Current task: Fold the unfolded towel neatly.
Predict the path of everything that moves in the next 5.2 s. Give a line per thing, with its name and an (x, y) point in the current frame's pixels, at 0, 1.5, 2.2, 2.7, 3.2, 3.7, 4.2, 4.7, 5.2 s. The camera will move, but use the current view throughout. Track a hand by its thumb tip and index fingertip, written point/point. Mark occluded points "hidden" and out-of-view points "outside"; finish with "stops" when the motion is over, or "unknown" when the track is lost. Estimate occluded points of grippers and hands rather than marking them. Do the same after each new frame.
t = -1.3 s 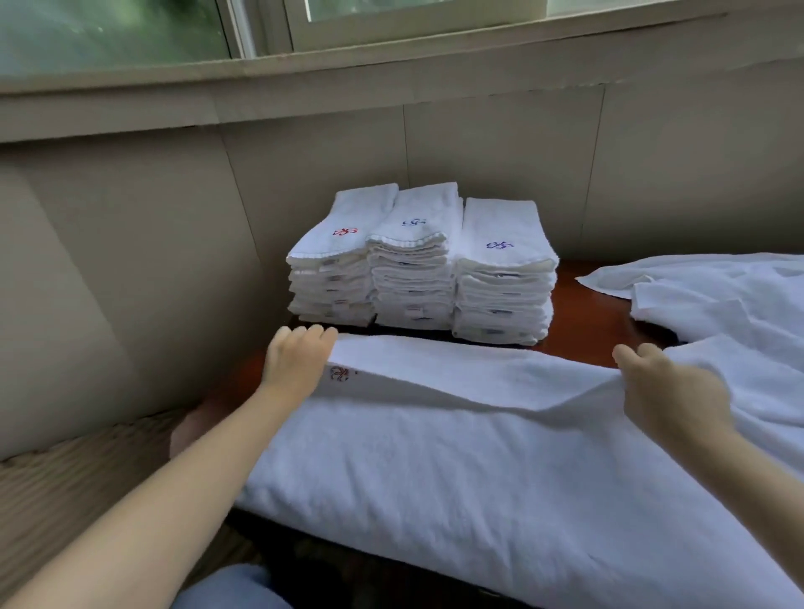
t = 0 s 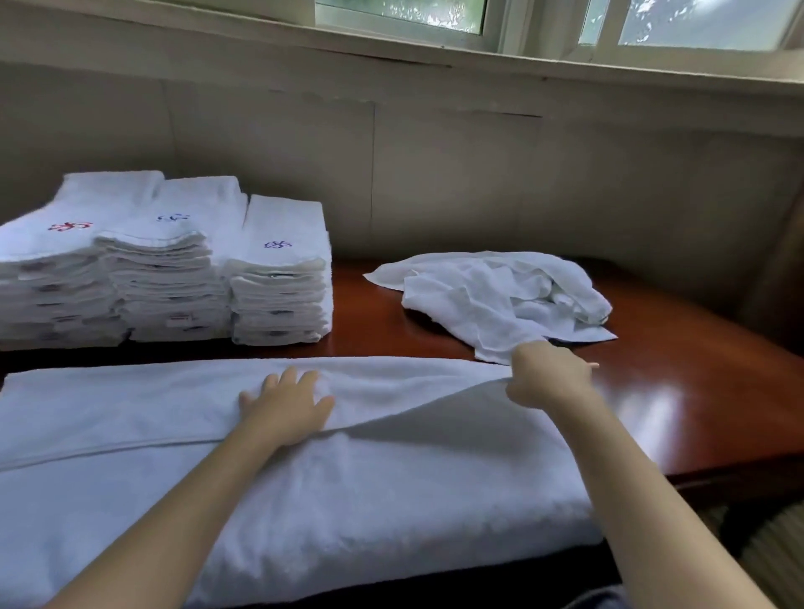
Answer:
white towel with red flower logo: (301, 465) (264, 475) (266, 465) (274, 472) (283, 469) (285, 423) (298, 413) (294, 410) (300, 403)
left hand: (330, 392)/(319, 370) (209, 398)/(193, 374) outside outside outside outside (4, 407)/outside outside outside
right hand: (528, 381)/(526, 381) (297, 395)/(309, 361) (262, 408)/(267, 386) (240, 473)/(241, 461) (275, 559)/(206, 543) (362, 364)/(338, 327) (347, 375)/(320, 350) (314, 372)/(329, 371) (327, 355)/(352, 364)

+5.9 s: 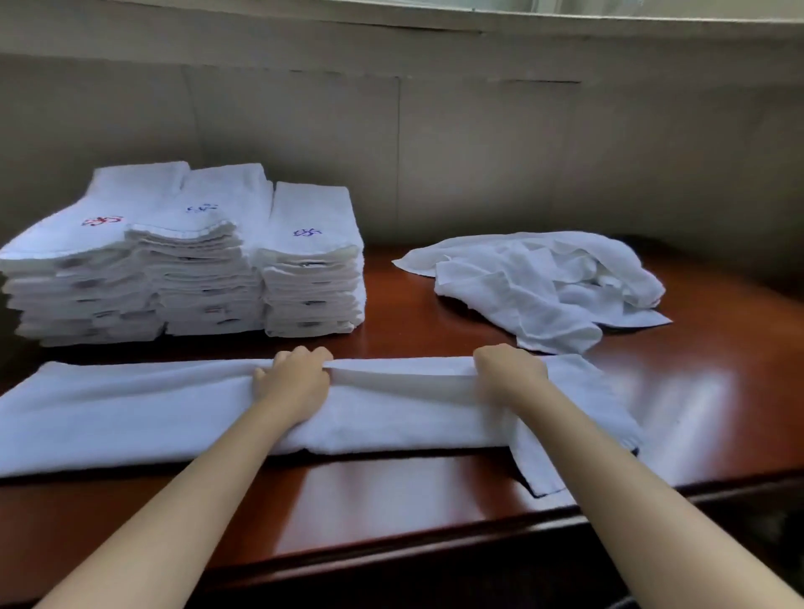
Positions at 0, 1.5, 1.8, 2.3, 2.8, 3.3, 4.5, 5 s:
white towel with red flower logo: (339, 408) (367, 417) (348, 409) (358, 411) (369, 421) (462, 407) (430, 411) (427, 461)
left hand: (314, 365)/(329, 358) (115, 377)/(115, 346) (86, 386)/(43, 381) outside (289, 336)/(297, 324) (342, 379)/(332, 371) (309, 346)/(260, 340) (305, 373)/(252, 368)
right hand: (494, 376)/(485, 379) (270, 379)/(261, 344) (242, 389)/(251, 360) (242, 386)/(242, 383) (338, 355)/(336, 360) (567, 357)/(572, 361) (470, 392)/(474, 364) (449, 405)/(483, 412)

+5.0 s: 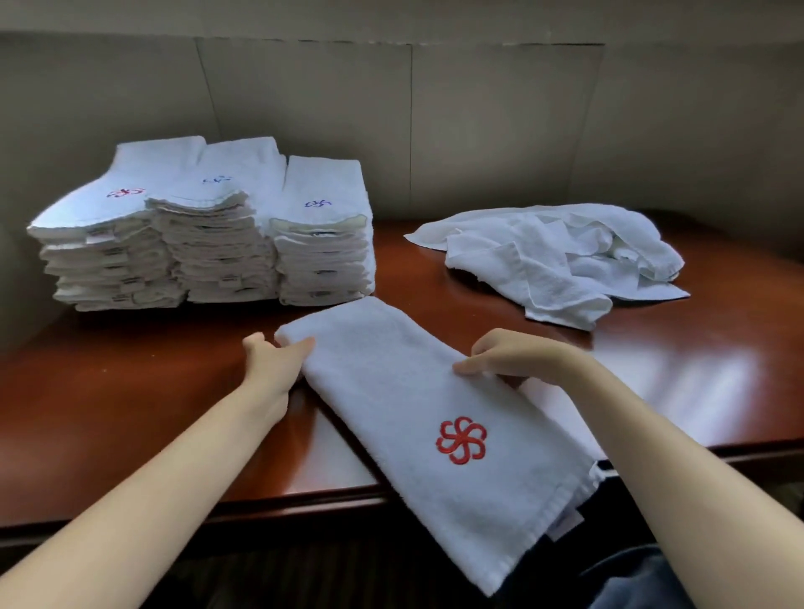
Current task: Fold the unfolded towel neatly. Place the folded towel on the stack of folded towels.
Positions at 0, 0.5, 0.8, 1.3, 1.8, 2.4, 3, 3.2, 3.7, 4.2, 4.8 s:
white towel with red flower logo: (427, 421) (426, 420) (381, 419) (325, 177) (332, 198) (327, 200) (322, 197) (322, 186) (319, 172) (327, 185) (326, 205)
left hand: (312, 337)/(263, 333) (355, 369)/(316, 333) (317, 336)/(316, 289) (263, 72)/(252, 13) (301, 182)/(294, 168) (296, 154)/(284, 152) (299, 172)/(283, 152) (294, 189)/(294, 161) (308, 198)/(278, 178) (309, 186)/(295, 182) (324, 174)/(306, 165)
right hand: (449, 368)/(482, 375) (432, 362)/(402, 345) (406, 351)/(391, 339) (373, 133)/(363, 77) (345, 185)/(353, 180) (335, 150)/(330, 165) (334, 169)/(333, 173) (338, 192)/(337, 183) (357, 209)/(345, 211) (339, 184)/(355, 197) (338, 168)/(338, 160)

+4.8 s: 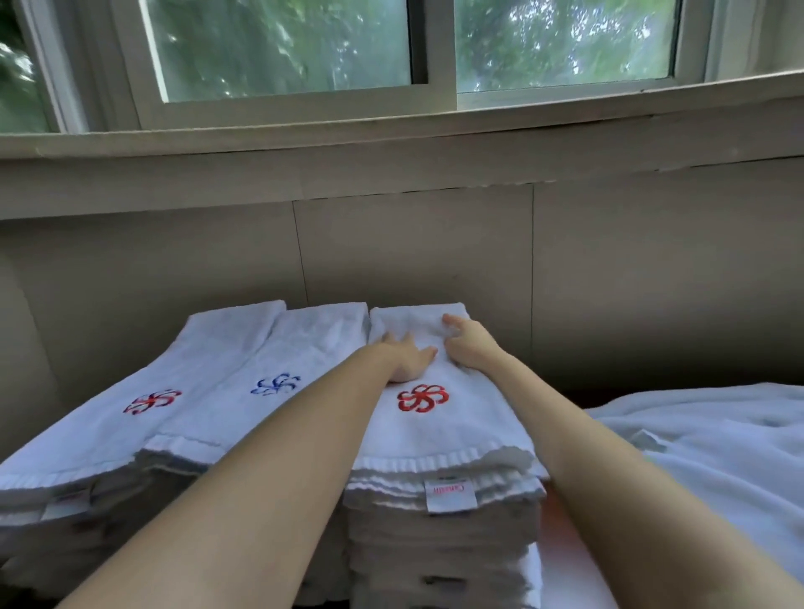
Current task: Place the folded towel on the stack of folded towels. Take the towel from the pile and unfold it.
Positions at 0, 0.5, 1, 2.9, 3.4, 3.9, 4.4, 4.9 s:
white towel with red flower logo: (735, 483) (735, 483) (735, 483) outside outside outside outside outside
left hand: (430, 349)/(403, 333) (357, 364)/(335, 379) (253, 410)/(215, 397) outside outside outside outside outside
right hand: (447, 336)/(444, 323) (379, 379)/(366, 389) (282, 404)/(311, 379) outside outside outside outside/(803, 545) outside

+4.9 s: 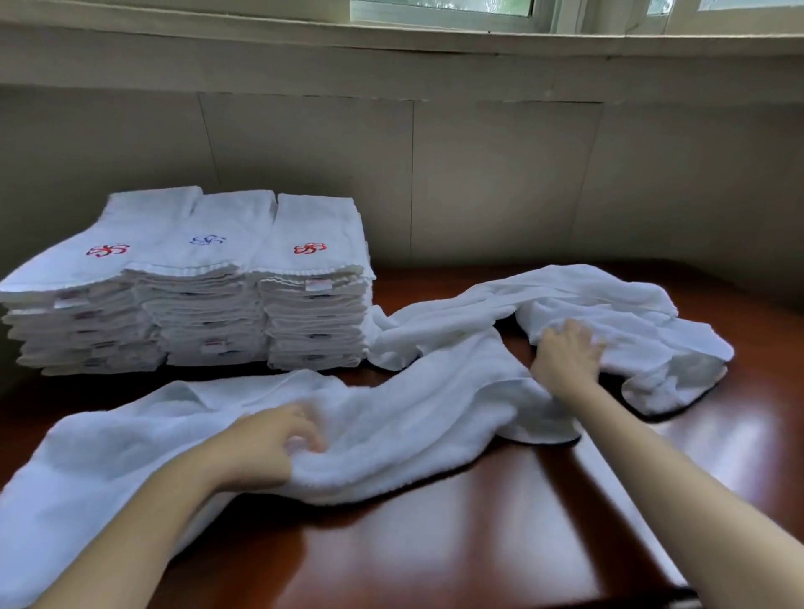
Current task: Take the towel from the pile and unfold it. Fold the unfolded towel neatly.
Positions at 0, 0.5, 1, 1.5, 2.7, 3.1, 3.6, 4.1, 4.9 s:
white towel with red flower logo: (314, 433) (311, 429) (312, 361) (310, 248) (327, 518) (325, 531) (343, 495) (338, 518) (328, 515)
crumpled white towel: (622, 337) (588, 318) stops
left hand: (285, 461)/(330, 459) (181, 471)/(208, 424) outside outside (152, 436)/(185, 383) (167, 430)/(177, 410) (96, 383)/(117, 370) (68, 447)/(85, 441) (25, 475)/(28, 464)
right hand: (548, 355)/(551, 333) (430, 475)/(428, 416) (564, 319)/(557, 322) (696, 95)/(664, 91) (500, 394)/(493, 378) (497, 428)/(498, 430) (515, 352)/(512, 347) (491, 447)/(475, 434) (413, 453)/(406, 448)

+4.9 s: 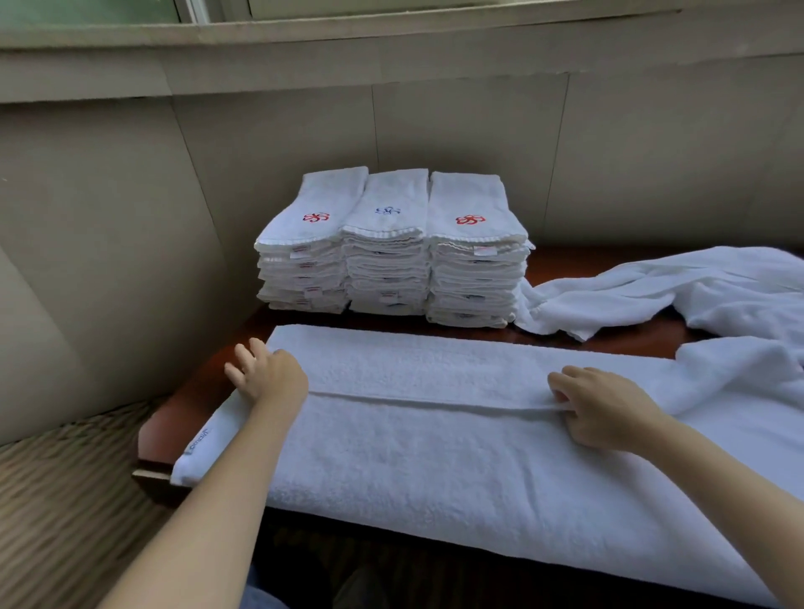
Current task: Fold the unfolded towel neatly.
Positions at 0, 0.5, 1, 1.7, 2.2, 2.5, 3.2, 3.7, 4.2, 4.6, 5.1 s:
white towel with red flower logo: (490, 439) (493, 438) (563, 453) (505, 449) (504, 442) (489, 412) (506, 372) (513, 378) (499, 393) (498, 396) (511, 397)
left hand: (282, 369)/(279, 363) (574, 384)/(572, 376) (619, 400)/(606, 365) (463, 365)/(454, 342) (428, 556)/(457, 465) (344, 435)/(373, 401) (279, 327)/(273, 342) (386, 336)/(378, 330) (559, 367)/(542, 343) (567, 388)/(560, 352) (568, 391)/(559, 353)
right hand: (567, 404)/(562, 398) (749, 409)/(728, 391) outside (664, 374)/(684, 370) (491, 566)/(474, 484) (560, 475)/(514, 422) (579, 331)/(585, 340) (569, 341)/(590, 341) (696, 408)/(686, 397) outside outside

